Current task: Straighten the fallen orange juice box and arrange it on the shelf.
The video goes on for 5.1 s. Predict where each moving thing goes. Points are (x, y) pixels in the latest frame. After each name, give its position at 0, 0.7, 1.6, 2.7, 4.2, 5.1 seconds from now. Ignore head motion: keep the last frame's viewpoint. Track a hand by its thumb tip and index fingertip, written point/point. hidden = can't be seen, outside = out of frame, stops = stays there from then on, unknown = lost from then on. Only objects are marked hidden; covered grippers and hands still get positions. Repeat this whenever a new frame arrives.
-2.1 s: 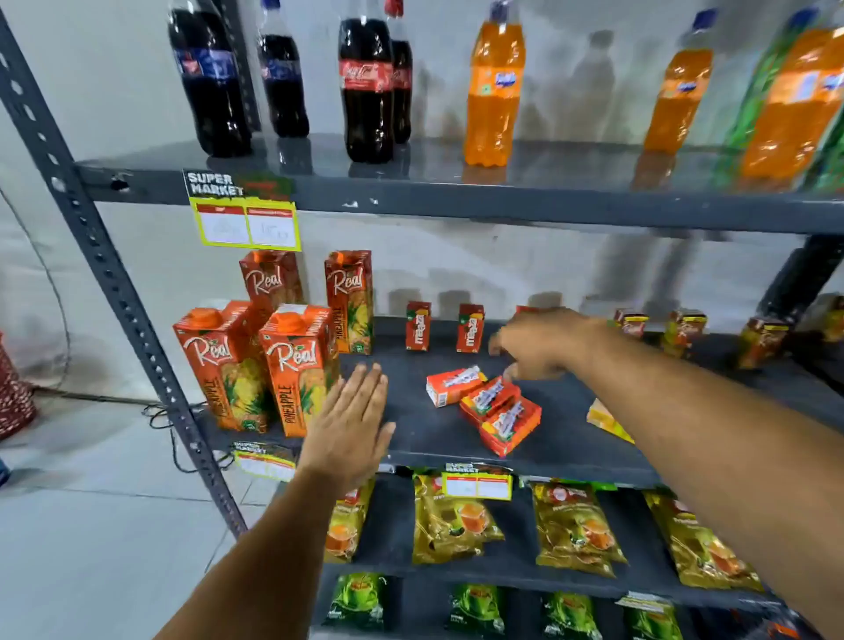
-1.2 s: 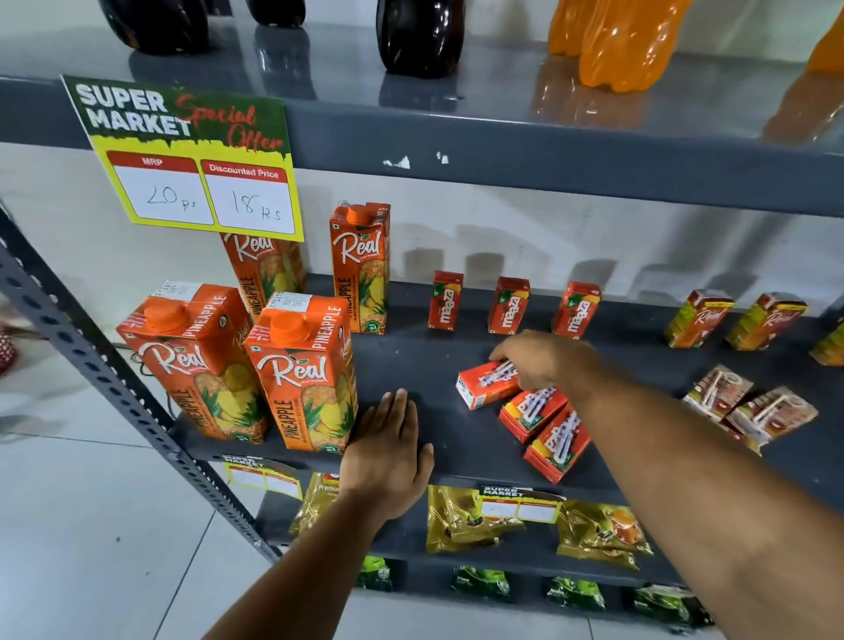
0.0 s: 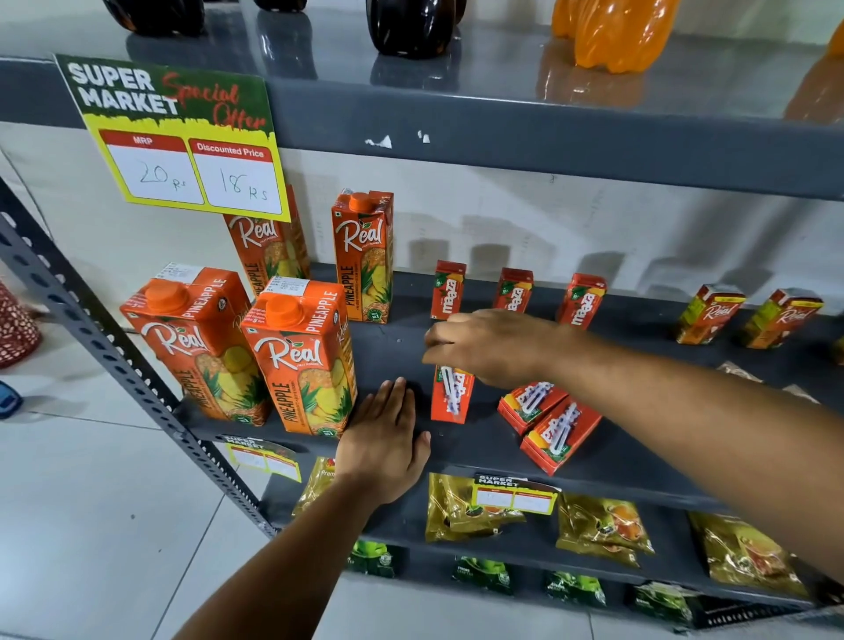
small orange Maaza juice box: (530, 402) (530, 402) (533, 400) (523, 402) (519, 395) (520, 388)
right hand: (471, 359)/(425, 353) (435, 381)/(465, 352) (568, 392)/(537, 382) (550, 407)/(505, 379) (541, 371)/(511, 371) (588, 455)/(560, 408)

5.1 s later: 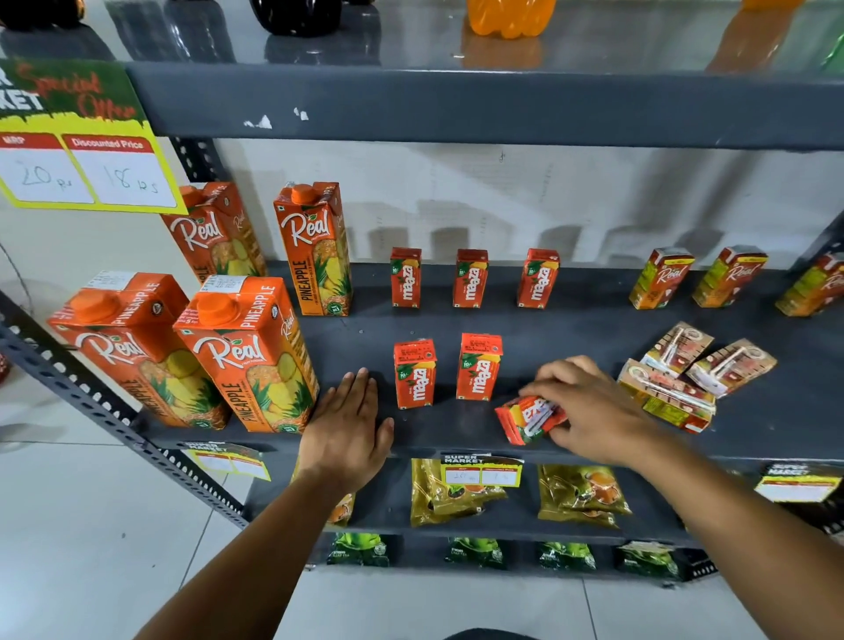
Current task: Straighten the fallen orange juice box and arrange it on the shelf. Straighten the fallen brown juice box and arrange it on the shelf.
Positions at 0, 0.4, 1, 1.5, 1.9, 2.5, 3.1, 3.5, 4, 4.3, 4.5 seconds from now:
small orange Maaza juice box: (530, 417) (553, 364) (550, 369) (539, 372) (536, 366) stops
small brown Real juice box: (731, 367) (731, 367) (731, 367) (731, 367) (731, 367) (778, 371) outside (836, 346) (829, 344) (821, 342) (821, 342)
left hand: (387, 418)/(365, 388) (387, 415)/(365, 383) (386, 418)/(364, 389) (387, 417)/(365, 386) (466, 494)/(452, 451) (630, 427)/(586, 403) stops
right hand: (547, 424)/(518, 382) (524, 380)/(565, 365) (540, 344)/(562, 331) (550, 355)/(520, 340) (663, 370)/(643, 340) (747, 387)/(714, 357) (782, 342)/(821, 341) (806, 319)/(828, 327) (830, 347)/(802, 336) (776, 342)/(731, 302) (698, 354)/(650, 327)

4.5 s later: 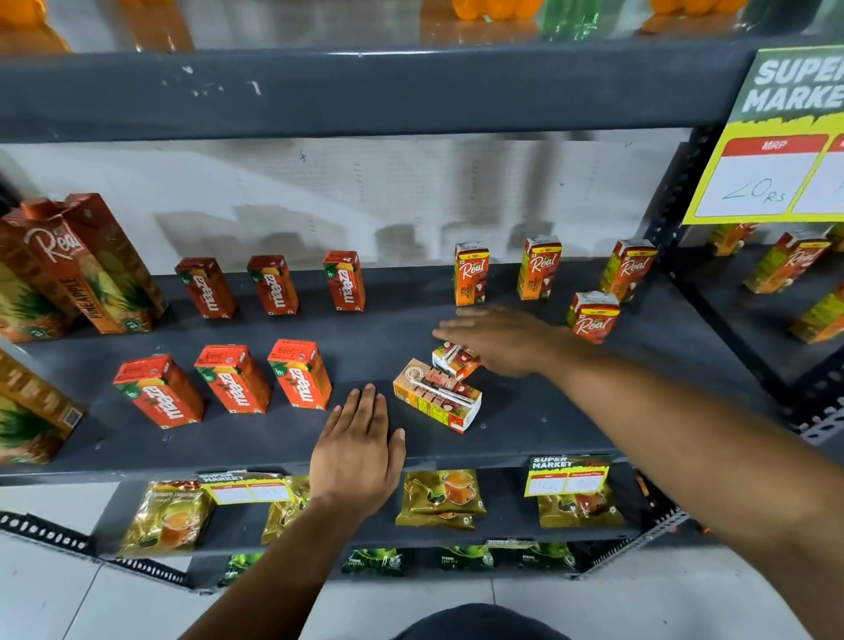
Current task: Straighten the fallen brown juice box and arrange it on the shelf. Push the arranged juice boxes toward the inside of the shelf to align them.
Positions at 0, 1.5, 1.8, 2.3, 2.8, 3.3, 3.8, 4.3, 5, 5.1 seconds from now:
small brown Real juice box: (592, 318) (592, 318) (592, 318) (592, 318) (592, 318) (592, 318) (592, 318) (592, 318) (584, 333) (583, 333)
small brown Real juice box: (456, 359) hidden (516, 324) (516, 324) (516, 324) (516, 324) (516, 324) (524, 322) (538, 330) (538, 329)
small brown Real juice box: (437, 395) (437, 395) (437, 395) (574, 401) (665, 335) (677, 332) (686, 336) (632, 328) (624, 328) (623, 327)
left hand: (396, 429)/(373, 408) (398, 429)/(375, 409) (397, 430)/(375, 411) (404, 426)/(381, 400) (453, 410)/(425, 375) (456, 411)/(426, 375) (456, 411)/(425, 378) (509, 301)/(520, 304) (567, 364)/(549, 319) (567, 363)/(548, 319)

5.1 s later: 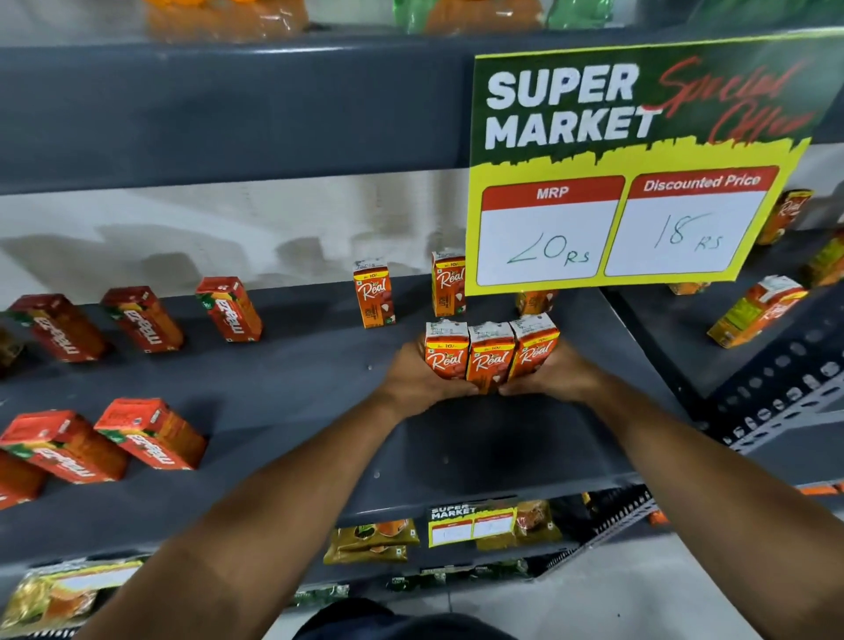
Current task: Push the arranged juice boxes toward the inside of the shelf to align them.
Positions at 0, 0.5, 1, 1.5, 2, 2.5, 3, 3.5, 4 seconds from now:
small orange Maaza juice box: (16, 480) (16, 480) (16, 480) (16, 480) (19, 461) (52, 451) (31, 467) outside outside
small orange Maaza juice box: (63, 446) (63, 446) (63, 446) (63, 446) (63, 446) (74, 445) (70, 462) (54, 503) (13, 519)
small orange Maaza juice box: (150, 434) (150, 434) (150, 434) (150, 434) (165, 432) (130, 435) (130, 452) (120, 491) (88, 502)
small brown Real juice box: (489, 356) (516, 403) (531, 433) (529, 439) hidden hidden hidden hidden hidden
small brown Real juice box: (447, 351) (468, 401) (478, 428) (485, 442) stops
small brown Real juice box: (531, 347) (563, 399) (582, 432) (574, 437) hidden hidden hidden hidden hidden
left hand: (472, 391)/(455, 341) (507, 450)/(470, 392) (525, 490)/(481, 413) (267, 617)/(198, 518) (25, 503)/(11, 454) (44, 498)/(51, 424) (48, 510)/(65, 455) (25, 556)/(22, 509) outside
right hand: (503, 401)/(498, 343) (523, 451)/(526, 394) (537, 483)/(543, 430) (496, 597)/(489, 574) (152, 479)/(167, 436) (127, 478)/(142, 439) (63, 519)/(130, 460) (47, 563)/(123, 495) (77, 589)/(143, 446)

